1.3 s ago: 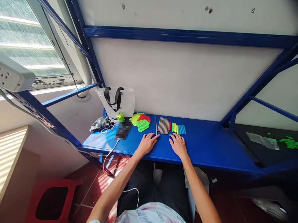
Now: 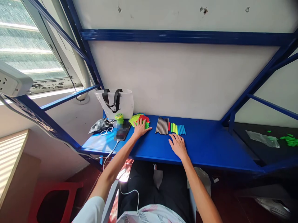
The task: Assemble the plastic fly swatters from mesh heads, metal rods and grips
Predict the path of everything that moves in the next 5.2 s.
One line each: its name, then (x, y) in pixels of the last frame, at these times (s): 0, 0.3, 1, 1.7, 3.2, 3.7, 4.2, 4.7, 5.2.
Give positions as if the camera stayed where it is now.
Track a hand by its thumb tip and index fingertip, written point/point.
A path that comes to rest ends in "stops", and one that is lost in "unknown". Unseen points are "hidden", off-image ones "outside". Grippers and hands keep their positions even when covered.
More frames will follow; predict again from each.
green mesh swatter head: (143, 125) (143, 126) (142, 127) (143, 137) (143, 133) stops
red mesh swatter head: (144, 119) (145, 119) (147, 125) (147, 136) (138, 133) stops
pair of metal rods: (167, 126) (167, 126) (167, 126) (167, 126) (167, 126) (168, 136) (161, 142) (159, 143) (158, 138)
left hand: (151, 128)/(146, 120) (149, 125)/(148, 119) (150, 129)/(151, 127) (154, 143)/(153, 136) (165, 132)/(167, 127) (166, 130)/(167, 127) (167, 128)/(167, 124) (163, 122)/(163, 119) (162, 145)/(163, 140)
right hand: (170, 139)/(168, 135) (169, 139)/(168, 135) (169, 139)/(168, 135) (170, 139)/(167, 135) (164, 139)/(164, 132) (166, 156)/(163, 146) (160, 161)/(154, 155) (168, 137)/(164, 134) (167, 134)/(167, 128)

